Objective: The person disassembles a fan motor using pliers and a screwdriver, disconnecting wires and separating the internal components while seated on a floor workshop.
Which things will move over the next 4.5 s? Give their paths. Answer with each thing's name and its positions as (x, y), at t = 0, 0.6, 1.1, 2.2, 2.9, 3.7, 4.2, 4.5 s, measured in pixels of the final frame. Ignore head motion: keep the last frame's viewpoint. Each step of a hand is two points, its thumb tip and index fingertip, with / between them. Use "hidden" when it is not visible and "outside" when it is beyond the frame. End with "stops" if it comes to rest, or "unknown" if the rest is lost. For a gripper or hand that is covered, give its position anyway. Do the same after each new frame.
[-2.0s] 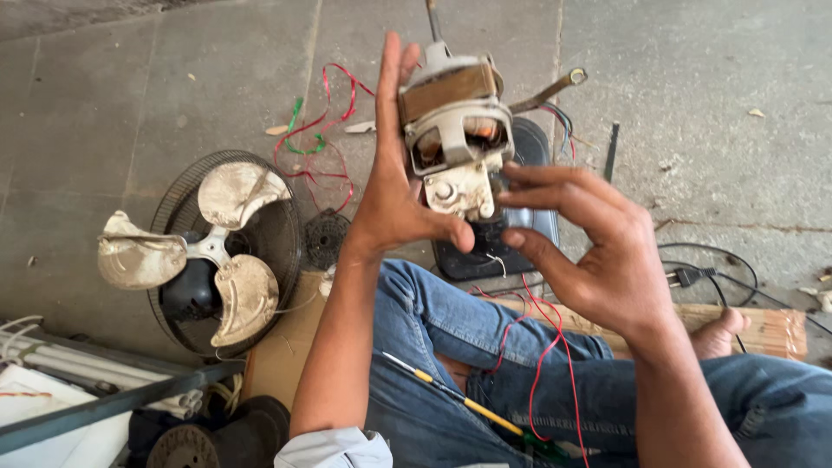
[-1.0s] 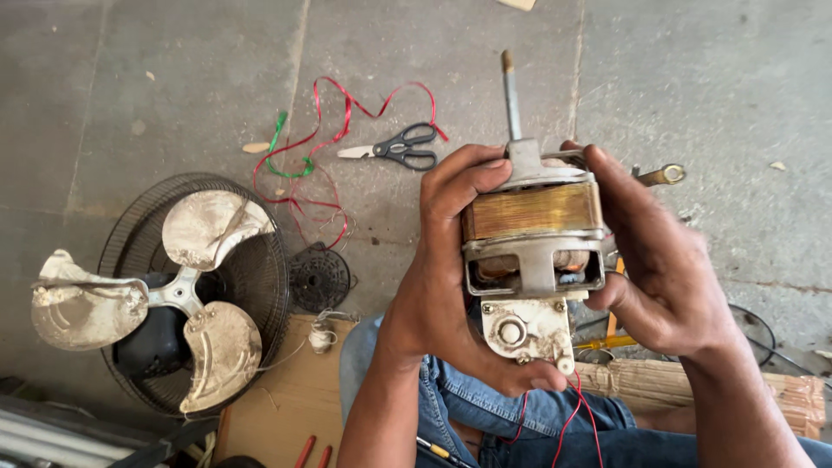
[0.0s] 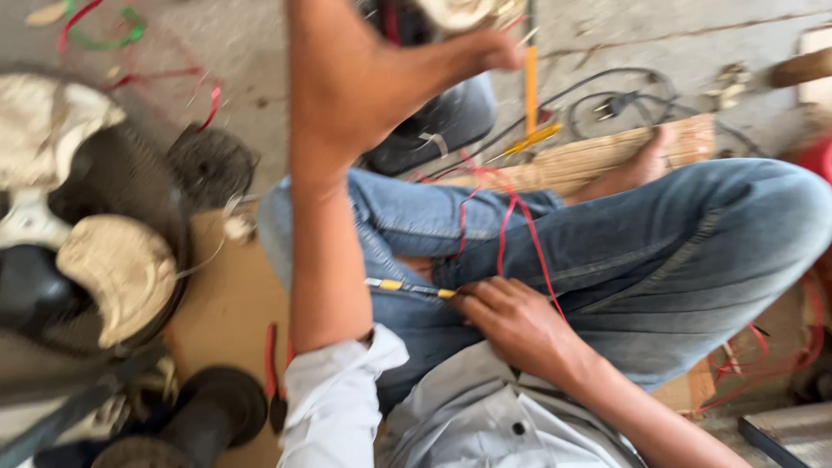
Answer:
fan motor on black stand: (435, 16) outside outside outside outside outside outside outside
long yellow screwdriver with green handle: (435, 292) (442, 280) outside outside outside outside outside hidden
left hand: (496, 61)/outside (482, 11)/outside (742, 99)/(773, 150) (713, 117)/(729, 152) (753, 121)/(735, 135) (550, 46)/outside (526, 21)/outside (517, 61)/outside
right hand: (478, 321)/(459, 301) (488, 293)/(484, 279) outside/(828, 242) outside outside outside outside outside

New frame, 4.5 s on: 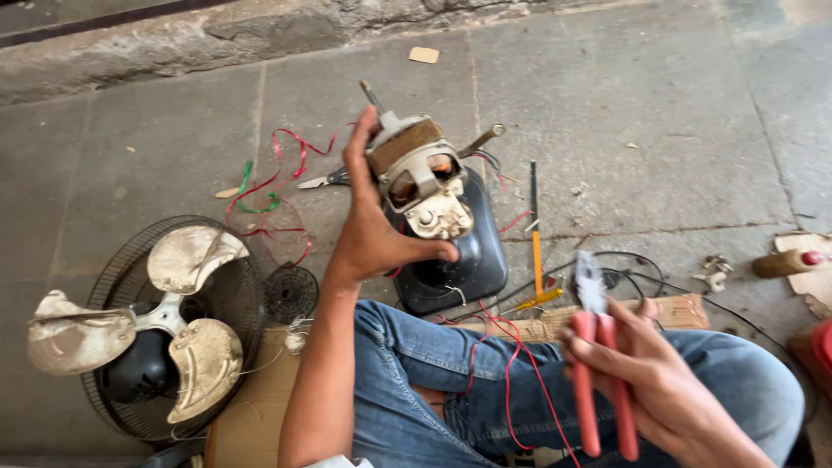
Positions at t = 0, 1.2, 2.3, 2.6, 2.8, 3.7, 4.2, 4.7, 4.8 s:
fan motor on black stand: (419, 175) (395, 191) (464, 153) (463, 162) (449, 174) (423, 162) (422, 161) (399, 172) (391, 173)
red-handled combination pliers: (599, 351) (506, 209) (470, 278) (468, 329) (496, 411) (505, 410) stops
left hand: (458, 258)/(366, 114) (442, 259)/(367, 122) (471, 126)/(456, 121) (470, 135)/(457, 129) (465, 143)/(461, 124) (338, 157)/(341, 159) (340, 155)/(355, 134) (342, 161)/(359, 136) (342, 165)/(354, 147)
right hand: (723, 308)/outside (506, 224)/(538, 180) (455, 273)/(511, 218) (450, 337)/(469, 261) (495, 425)/(474, 360) (474, 208)/(481, 115) (470, 214)/(478, 125) (430, 228)/(369, 142) (431, 216)/(376, 148)

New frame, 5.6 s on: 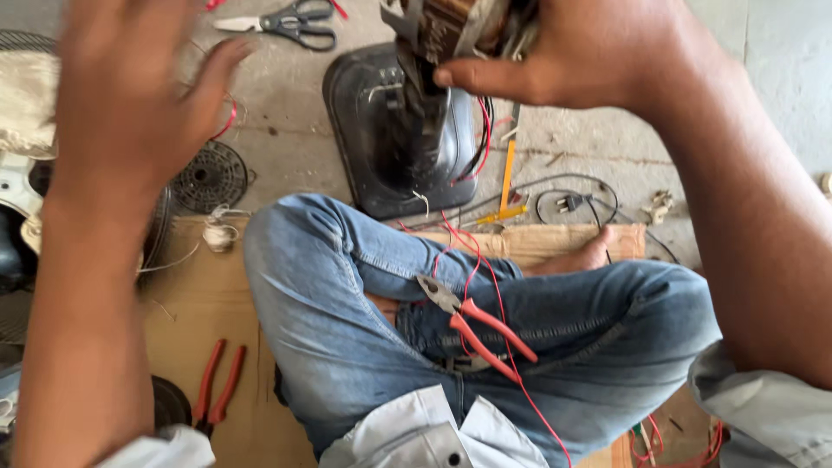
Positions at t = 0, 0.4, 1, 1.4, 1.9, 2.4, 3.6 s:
fan motor on black stand: (495, 6) (505, 15) (505, 15) (499, 20) (485, 16) (493, 7) (466, 26)
long metal screw: hidden hidden hidden hidden hidden (548, 143) (504, 29)
left hand: (215, 76)/(192, 23) (129, 310)/(88, 299) outside outside outside outside outside

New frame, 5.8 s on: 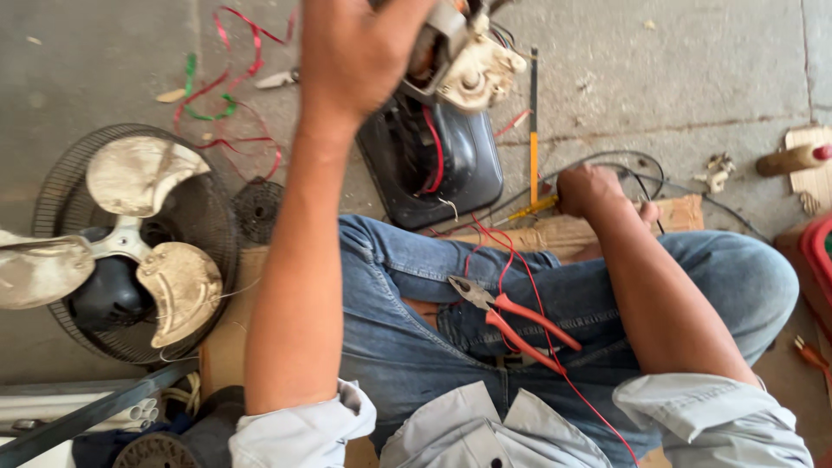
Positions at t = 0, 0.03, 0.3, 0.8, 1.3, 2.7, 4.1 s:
fan motor on black stand: (449, 52) (451, 52) (443, 71) (443, 70) (428, 51) (404, 49) (417, 80)
long yellow screwdriver with green handle: hidden hidden hidden hidden hidden (708, 354) (564, 272)
long metal screw: hidden hidden hidden (510, 143) (415, 89) hidden hidden
left hand: outside outside (430, 1)/outside outside outside outside (487, 127)/(413, 29)
right hand: (559, 210)/(571, 200) (558, 209)/(569, 200) (570, 181)/(577, 159) (518, 153)/(537, 139) (438, 105)/(455, 102) (701, 394)/(731, 385) (663, 387)/(678, 359)

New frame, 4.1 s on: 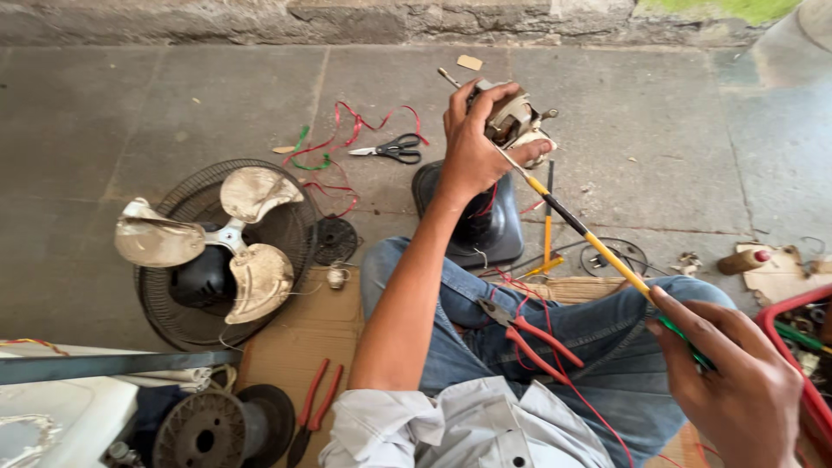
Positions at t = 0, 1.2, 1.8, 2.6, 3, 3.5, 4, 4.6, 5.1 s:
long yellow screwdriver with green handle: (595, 243) (603, 216) (608, 212) (604, 206) (606, 211) (605, 210) (607, 209) (604, 211) (600, 210)
right hand: (666, 328)/(675, 296) (660, 289)/(667, 253) (664, 287)/(679, 262) (666, 273)/(676, 256) (662, 280)/(675, 255) (666, 271)/(666, 264) (672, 279)/(683, 257) (650, 289)/(669, 259) (653, 285)/(659, 254)

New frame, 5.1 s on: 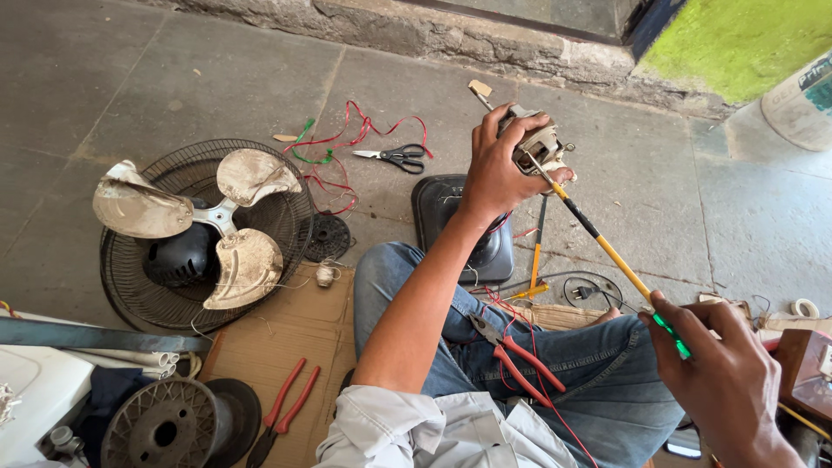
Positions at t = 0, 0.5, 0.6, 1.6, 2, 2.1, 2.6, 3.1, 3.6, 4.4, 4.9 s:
right hand: (650, 324)/(659, 295) (658, 326)/(667, 298) (661, 321)/(669, 299) (655, 327)/(668, 302) (688, 309)/(664, 295) (687, 310)/(658, 295) (647, 326)/(659, 295) stops

